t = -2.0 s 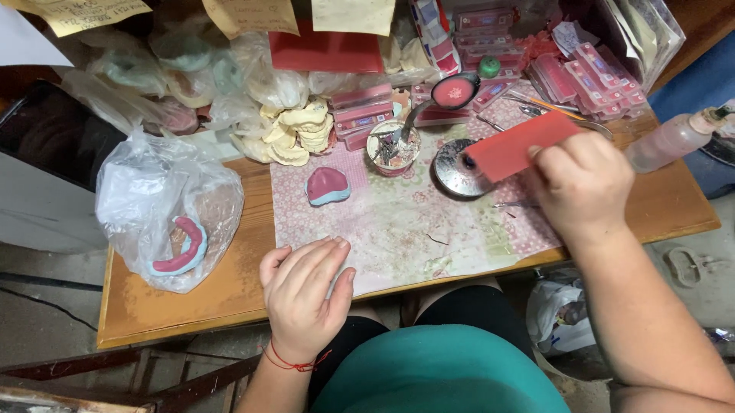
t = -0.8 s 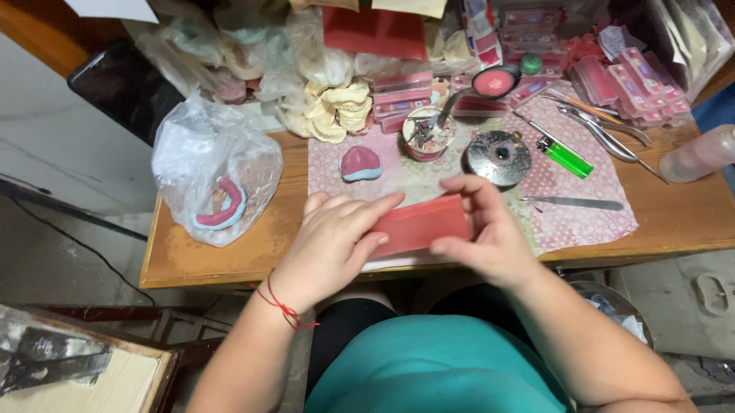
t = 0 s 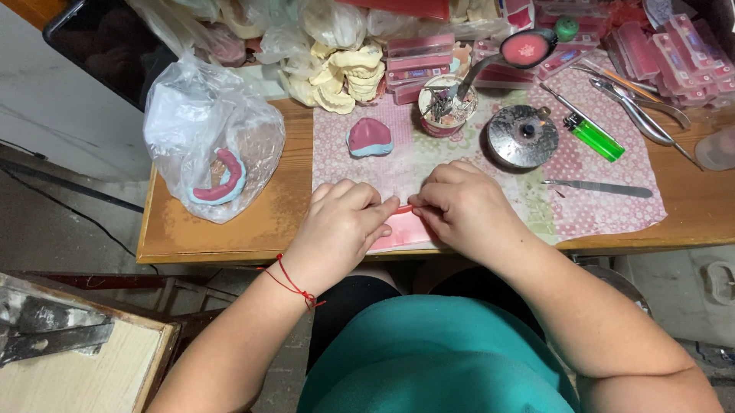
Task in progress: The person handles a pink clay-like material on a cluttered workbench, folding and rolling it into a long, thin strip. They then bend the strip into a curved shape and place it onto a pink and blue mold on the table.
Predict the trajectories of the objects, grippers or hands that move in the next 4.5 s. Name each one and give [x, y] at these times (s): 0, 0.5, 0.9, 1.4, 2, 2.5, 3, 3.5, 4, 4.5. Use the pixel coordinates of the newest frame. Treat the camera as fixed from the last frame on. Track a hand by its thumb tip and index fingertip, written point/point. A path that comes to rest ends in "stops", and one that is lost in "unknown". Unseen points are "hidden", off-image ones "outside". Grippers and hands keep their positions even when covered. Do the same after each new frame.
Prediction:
pink wax sheet / strip: [407, 226] [408, 227] [411, 229] [428, 247] [453, 259] [556, 215] [588, 111] [592, 112] [507, 163] [528, 151]
left hand: [393, 229]/[395, 208] [394, 230]/[393, 215] [396, 235]/[395, 211] [401, 249]/[397, 236] [403, 262]/[401, 242] [421, 237]/[417, 202] [401, 219]/[399, 199] stops
right hand: [418, 211]/[422, 207] [418, 213]/[427, 222] [427, 219]/[427, 203] [466, 246]/[462, 227] [514, 260]/[504, 236] [584, 206]/[586, 191] [604, 108]/[611, 129] [616, 111]/[622, 136] [518, 175]/[532, 181] [545, 155]/[558, 169]

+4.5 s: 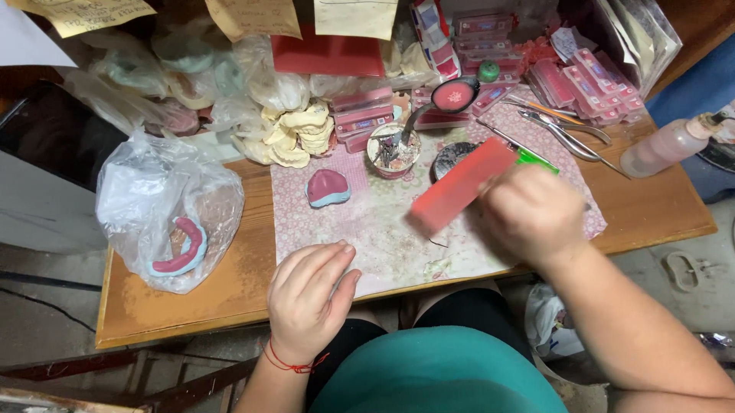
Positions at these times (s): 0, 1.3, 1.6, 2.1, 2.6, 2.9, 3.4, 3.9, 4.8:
pink wax sheet / strip: [464, 186] [513, 152] [415, 243] [368, 259] [362, 264] [362, 265] [360, 269] [362, 267] [389, 276]
left hand: [357, 268]/[352, 252] [357, 270]/[355, 259] [325, 252]/[330, 227] [341, 254]/[347, 242] [352, 254]/[352, 246] [350, 260]/[347, 258] [347, 265]/[340, 273] [345, 278]/[346, 269] [353, 295]/[350, 273]
right hand: [478, 189]/[493, 199] [531, 153]/[549, 175] [401, 254]/[420, 247] [381, 253]/[372, 234] [374, 254]/[375, 243] [378, 253]/[383, 247] [373, 259]/[382, 262] [377, 262]/[375, 241] [439, 270]/[429, 252]

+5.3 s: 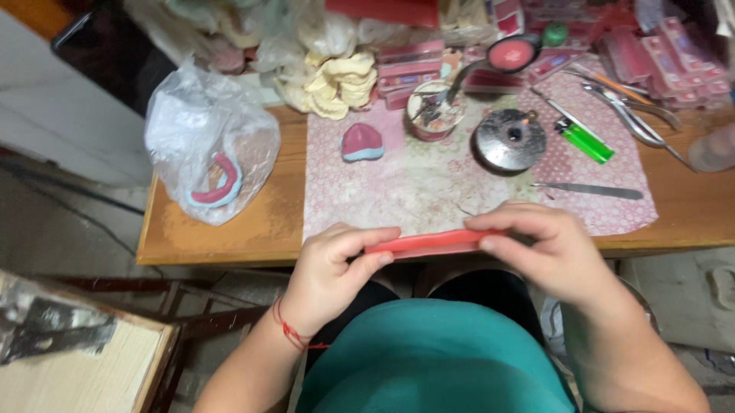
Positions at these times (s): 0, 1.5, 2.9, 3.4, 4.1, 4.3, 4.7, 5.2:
pink wax sheet / strip: [431, 243] [557, 123] [480, 165] [581, 117] [407, 205] [378, 213] [378, 215] [384, 217]
left hand: [389, 256]/[394, 234] [379, 240]/[387, 232] [379, 240]/[386, 231] [378, 243]/[387, 231] [283, 252]/[289, 230] [353, 210]/[355, 186] [363, 213]/[361, 211] [363, 216]/[358, 219]
right hand: [483, 244]/[470, 225] [578, 120]/[584, 120] [500, 167]/[502, 161] [603, 118]/[611, 117] [421, 203]/[423, 196] [403, 207]/[388, 198] [396, 215]/[398, 206] [412, 209]/[408, 209]

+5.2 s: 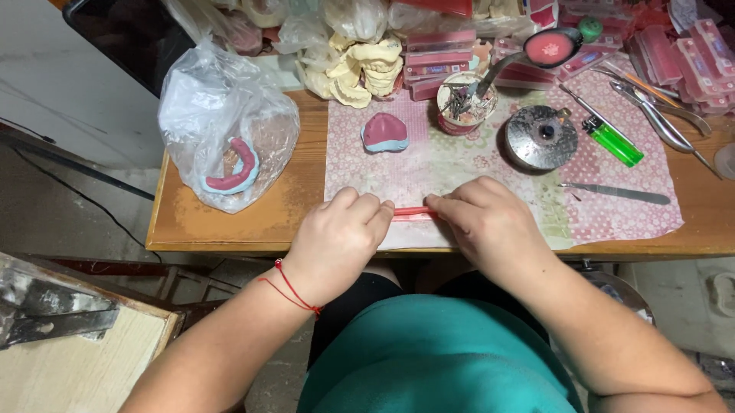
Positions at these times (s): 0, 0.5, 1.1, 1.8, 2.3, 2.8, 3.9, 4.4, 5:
pink wax sheet / strip: [409, 213] [409, 212] [418, 215] [435, 215] [429, 222] [429, 221] [420, 212] [422, 223] [428, 226]
left hand: [387, 212]/[382, 215] [384, 213]/[382, 211] [403, 223]/[395, 207] [437, 218]/[428, 209] [424, 232]/[410, 211] [422, 234]/[412, 206] [398, 226]/[398, 200] [422, 234]/[423, 209] [424, 235]/[426, 220]
right hand: [439, 206]/[434, 206] [434, 207]/[434, 211] [434, 232]/[428, 189] [443, 223]/[437, 205] [449, 226]/[439, 213] [445, 227]/[443, 212] [458, 210]/[455, 200] [447, 227]/[437, 217] [442, 223]/[452, 221]

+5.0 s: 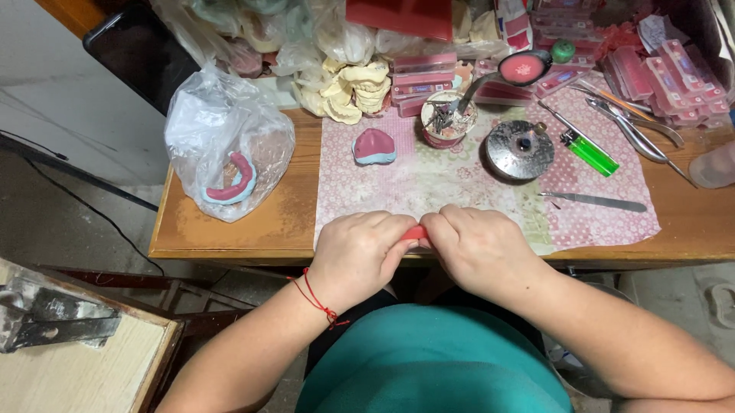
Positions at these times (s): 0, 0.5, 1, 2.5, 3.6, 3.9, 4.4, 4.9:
pink wax sheet / strip: [416, 233] [414, 234] [413, 231] [432, 230] [422, 236] stops
left hand: [412, 241]/[414, 228] [408, 246]/[407, 226] [390, 243]/[391, 224] [396, 248]/[390, 217] [410, 245]/[401, 237] [405, 245]/[397, 237] [397, 248]/[395, 237] [397, 249]/[397, 237]
right hand: [429, 230]/[438, 229] [428, 236]/[446, 232] [440, 233]/[453, 228] [443, 237]/[450, 227] [427, 240]/[449, 235] [431, 238]/[456, 231] [445, 236]/[473, 227] [454, 237]/[471, 224]

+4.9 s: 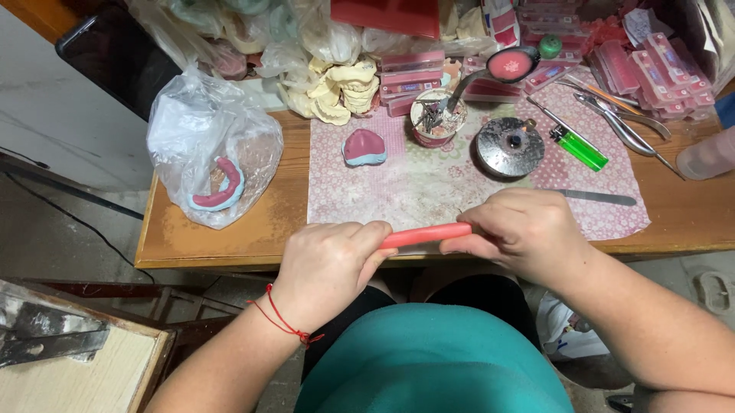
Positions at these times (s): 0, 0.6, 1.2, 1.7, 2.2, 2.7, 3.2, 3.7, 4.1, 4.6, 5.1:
pink wax sheet / strip: [418, 235] [419, 235] [420, 235] [423, 235] [423, 246] [430, 244] [462, 204] [463, 202] [470, 200] [452, 195] [379, 192]
pink and blue dental mold with full palate: [364, 147] [364, 147] [364, 147] [364, 147] [364, 147] [364, 147] [364, 147] [364, 147] [364, 147] [377, 215] [376, 222]
left hand: [388, 250]/[388, 238] [413, 247]/[400, 237] [401, 252]/[398, 236] [396, 251]/[385, 233] [370, 243]/[365, 253] [397, 266]/[400, 243] [360, 196]/[320, 143] [296, 281]/[228, 248] [356, 189]/[347, 136] [384, 242]/[373, 167] [376, 206]/[370, 185]
right hand: [445, 237]/[462, 223] [424, 245]/[452, 227] [439, 240]/[474, 228] [449, 245]/[481, 228] [460, 256]/[477, 241] [455, 245]/[441, 222] [471, 214]/[472, 200] [472, 213]/[469, 197] [469, 212]/[462, 181] [454, 205]/[448, 182] [389, 193]/[391, 180]

